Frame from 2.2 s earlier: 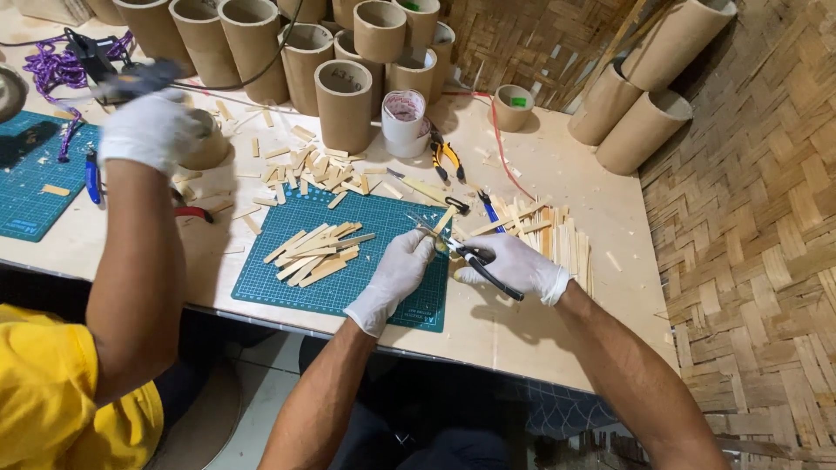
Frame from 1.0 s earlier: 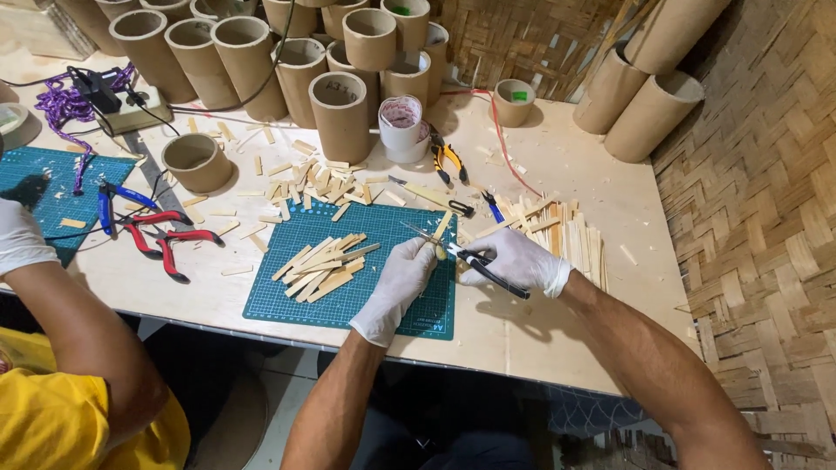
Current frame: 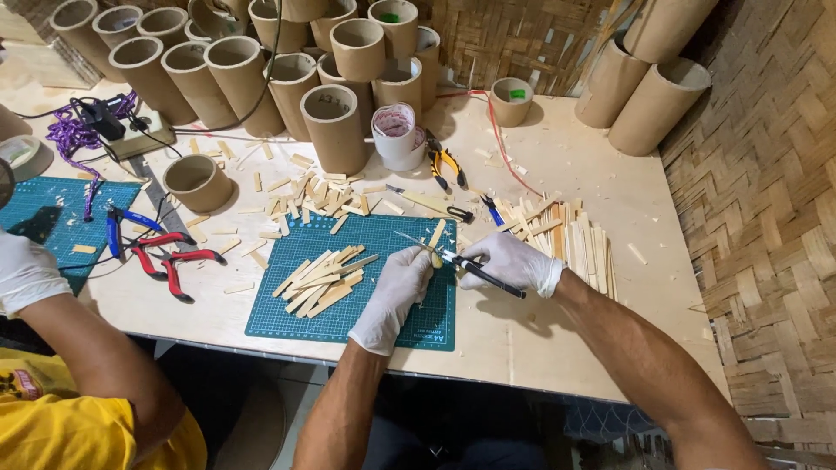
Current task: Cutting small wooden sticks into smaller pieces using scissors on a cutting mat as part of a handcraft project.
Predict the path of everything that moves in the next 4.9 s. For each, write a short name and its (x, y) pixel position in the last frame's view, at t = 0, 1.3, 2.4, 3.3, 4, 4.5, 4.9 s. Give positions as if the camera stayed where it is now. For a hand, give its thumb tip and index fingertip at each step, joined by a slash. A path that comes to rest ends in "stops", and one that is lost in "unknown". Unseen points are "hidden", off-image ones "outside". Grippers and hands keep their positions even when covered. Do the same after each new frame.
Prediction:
black and white scissors: (462, 262) (464, 262) (597, 177) (562, 218) (578, 205) (569, 200) (592, 197)
short wooden guide stick: hidden (424, 284) hidden hidden hidden hidden (545, 246)
flat wooden stick: (436, 236) (434, 259) (329, 258) hidden hidden hidden hidden
left hand: (430, 254)/(437, 259) (432, 251)/(440, 263) (321, 268)/(319, 252) (522, 244)/(520, 242) (572, 242)/(561, 232) (556, 235)/(544, 234) (563, 241)/(553, 235)
right hand: (460, 284)/(456, 271) (460, 289)/(462, 279) (576, 202)/(590, 168) (569, 248)/(570, 222) (561, 243)/(561, 204) (569, 249)/(568, 186) (585, 235)/(589, 177)

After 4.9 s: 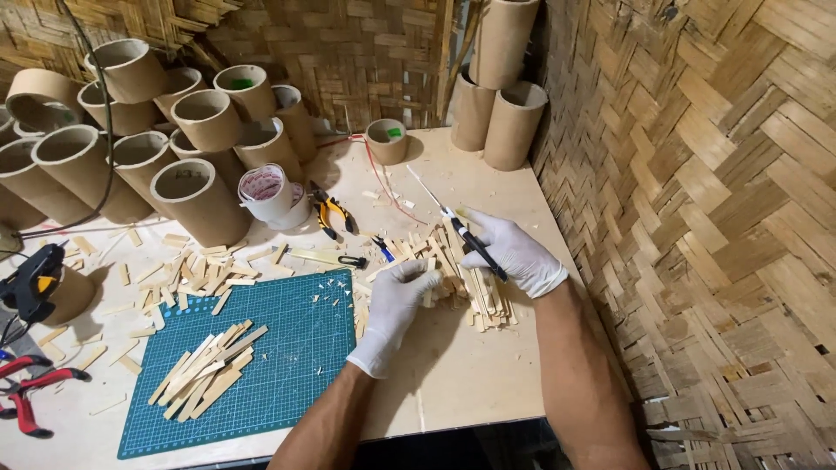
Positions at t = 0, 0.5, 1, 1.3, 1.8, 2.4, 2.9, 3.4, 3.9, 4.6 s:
black and white scissors: (460, 228) (433, 246) (436, 242) (440, 232) (431, 220) (359, 277) (283, 301) (289, 305) (321, 289) (374, 333)
short wooden guide stick: (430, 283) hidden hidden hidden hidden (348, 296) (291, 330) hidden hidden hidden
flat wooden stick: hidden hidden hidden (429, 244) (417, 241) (348, 289) (286, 330) (297, 331) (298, 326) (300, 325)
left hand: (444, 276)/(436, 271) (433, 270)/(428, 271) (430, 265)/(427, 268) (430, 266)/(427, 268) (408, 255)/(403, 248) (359, 317)/(356, 306) (306, 344)/(292, 333) (319, 343)/(304, 332) (313, 340)/(301, 334) (309, 340)/(300, 335)
right hand: (460, 267)/(456, 209) (423, 279)/(416, 224) (422, 273)/(428, 223) (424, 266)/(431, 213) (416, 261)/(428, 204) (345, 322)/(350, 247) (278, 352)/(277, 267) (281, 351)/(277, 277) (315, 335)/(315, 286) (372, 371)/(372, 330)

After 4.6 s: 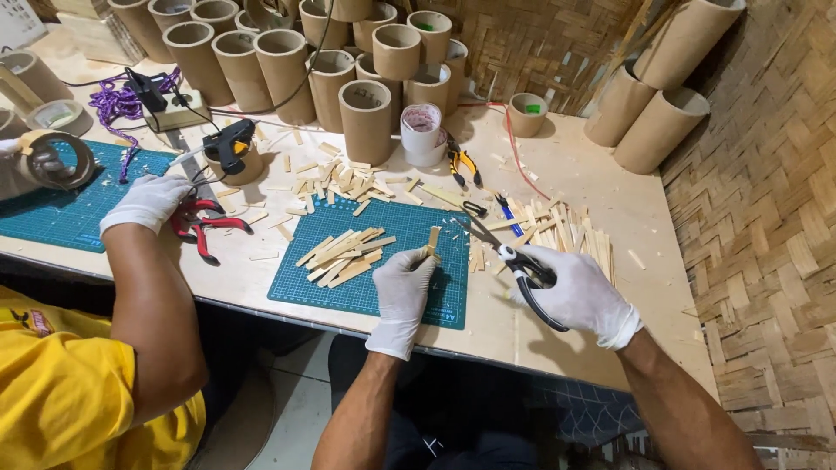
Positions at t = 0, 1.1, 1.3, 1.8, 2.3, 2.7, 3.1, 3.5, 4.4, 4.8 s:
black and white scissors: (513, 260) (470, 267) (468, 266) (467, 267) (459, 265) (458, 266) (460, 266) (463, 265) (592, 189) (582, 206)
flat wooden stick: (432, 242) (435, 246) (435, 245) (434, 245) (436, 249) (436, 249) (437, 248) (438, 249) (434, 254) (366, 238)
left hand: (436, 257)/(430, 250) (436, 257)/(431, 262) (436, 257)/(431, 262) (434, 259)/(432, 264) (437, 258)/(432, 266) (437, 258)/(432, 267) (439, 260)/(434, 268) (438, 262)/(432, 271) (442, 261)/(438, 254) (358, 250)/(357, 243)
right hand: (505, 289)/(508, 258) (484, 294)/(472, 261) (483, 296)/(472, 263) (476, 291)/(471, 266) (464, 288)/(464, 265) (468, 291)/(463, 262) (470, 293)/(466, 264) (472, 292)/(470, 265) (582, 210)/(591, 196) (578, 222)/(585, 206)

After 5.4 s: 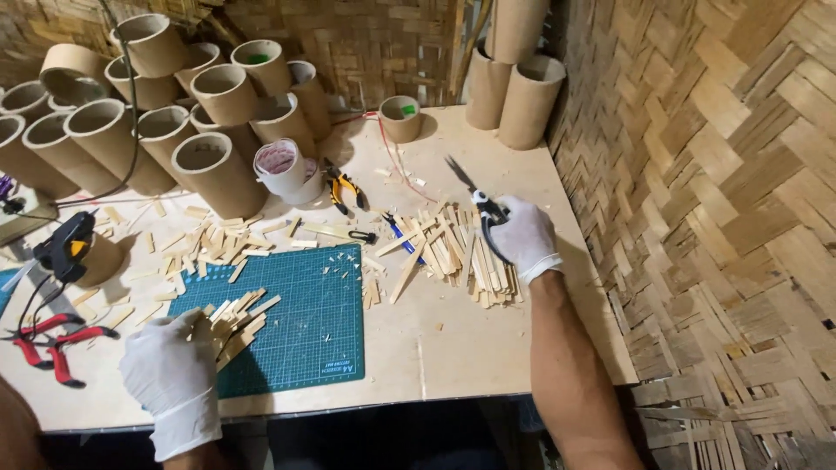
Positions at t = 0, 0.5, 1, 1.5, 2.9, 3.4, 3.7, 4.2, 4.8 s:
black and white scissors: (482, 204) (460, 220) (421, 214) (280, 262) (299, 274) (292, 281) (301, 275) (300, 277) (327, 234)
short wooden guide stick: hidden (316, 270) (307, 281) (299, 299) stops
flat wooden stick: hidden hidden hidden (286, 283) (301, 288) (297, 294) (302, 291) (301, 289) (302, 271)
left hand: (203, 314)/(200, 313) (322, 266)/(321, 255) (312, 271)/(303, 257) (300, 309)/(300, 288) (317, 310)/(307, 299) (315, 307)/(307, 304) (310, 307)/(304, 303) (305, 305)/(301, 295) (300, 286)/(316, 287)
right hand: (474, 221)/(488, 207) (467, 234)/(470, 224) (417, 243)/(418, 208) (273, 296)/(270, 253) (290, 310)/(289, 256) (285, 321)/(280, 255) (291, 310)/(287, 254) (294, 308)/(287, 259) (314, 266)/(317, 232)

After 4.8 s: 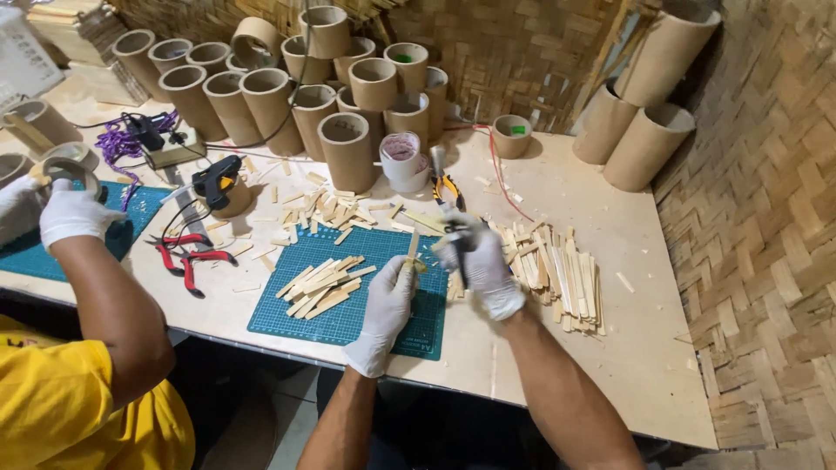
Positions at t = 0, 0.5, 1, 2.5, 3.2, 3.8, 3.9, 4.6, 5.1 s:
black and white scissors: (452, 222) (487, 282) (461, 289) (451, 288) (449, 284) (448, 284) (447, 284) (453, 283) (567, 235)
flat wooden stick: (413, 251) (415, 254) (428, 262) (424, 263) (423, 261) (422, 261) (422, 262) (424, 283) (382, 262)
left hand: (408, 263)/(421, 267) (412, 272)/(424, 272) (423, 279)/(432, 283) (428, 285)/(429, 290) (427, 285)/(429, 287) (428, 284)/(429, 288) (427, 285)/(428, 288) (425, 282)/(431, 284) (393, 274)/(391, 257)
right hand: (434, 247)/(442, 218) (485, 306)/(474, 274) (459, 314)/(455, 295) (450, 314)/(455, 301) (452, 309)/(460, 300) (446, 308)/(452, 299) (446, 309)/(451, 299) (455, 309)/(454, 295) (564, 256)/(571, 233)

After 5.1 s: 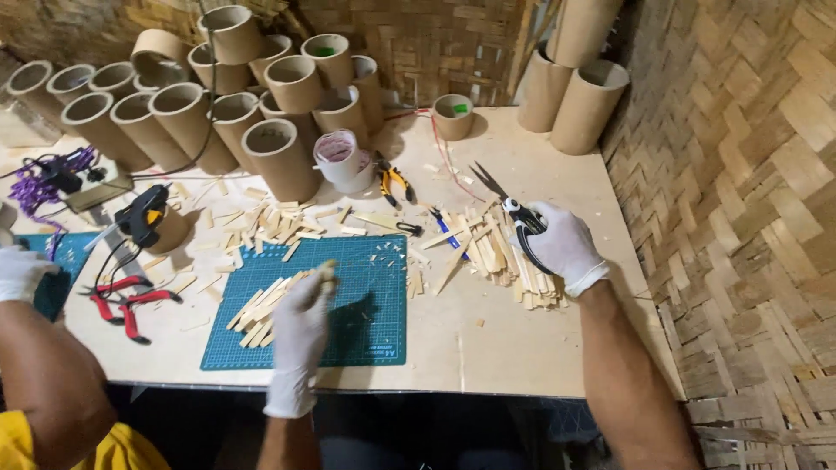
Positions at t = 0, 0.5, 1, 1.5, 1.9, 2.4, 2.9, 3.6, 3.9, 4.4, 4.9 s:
black and white scissors: (515, 211) (545, 208) (521, 235) (535, 210) (524, 213) (501, 216) (505, 194) (340, 205) (342, 227) (343, 248) (344, 222)
short wooden guide stick: hidden hidden (398, 237) (403, 254) (416, 263) (398, 250) (399, 250) (365, 269) (360, 277) (366, 288) (356, 260)
flat wooden stick: hidden hidden hidden hidden hidden hidden hidden (360, 255) (355, 262) (358, 279) (353, 255)
left hand: (338, 283)/(335, 264) (260, 283)/(258, 268) (402, 235)/(411, 236) (398, 240)/(402, 237) (417, 247)/(420, 245) (399, 233)/(402, 231) (399, 237)/(404, 237) (364, 266)/(368, 256) (355, 282)/(365, 266) (373, 291)/(371, 273) (365, 269)/(361, 257)
right hand: (514, 234)/(520, 209) (552, 226)/(551, 203) (521, 260)/(529, 241) (526, 229)/(538, 214) (521, 231)/(531, 219) (515, 240)/(511, 210) (503, 227)/(510, 199) (340, 232)/(333, 190) (340, 246)/(330, 213) (337, 255)/(326, 234) (340, 248)/(344, 214)

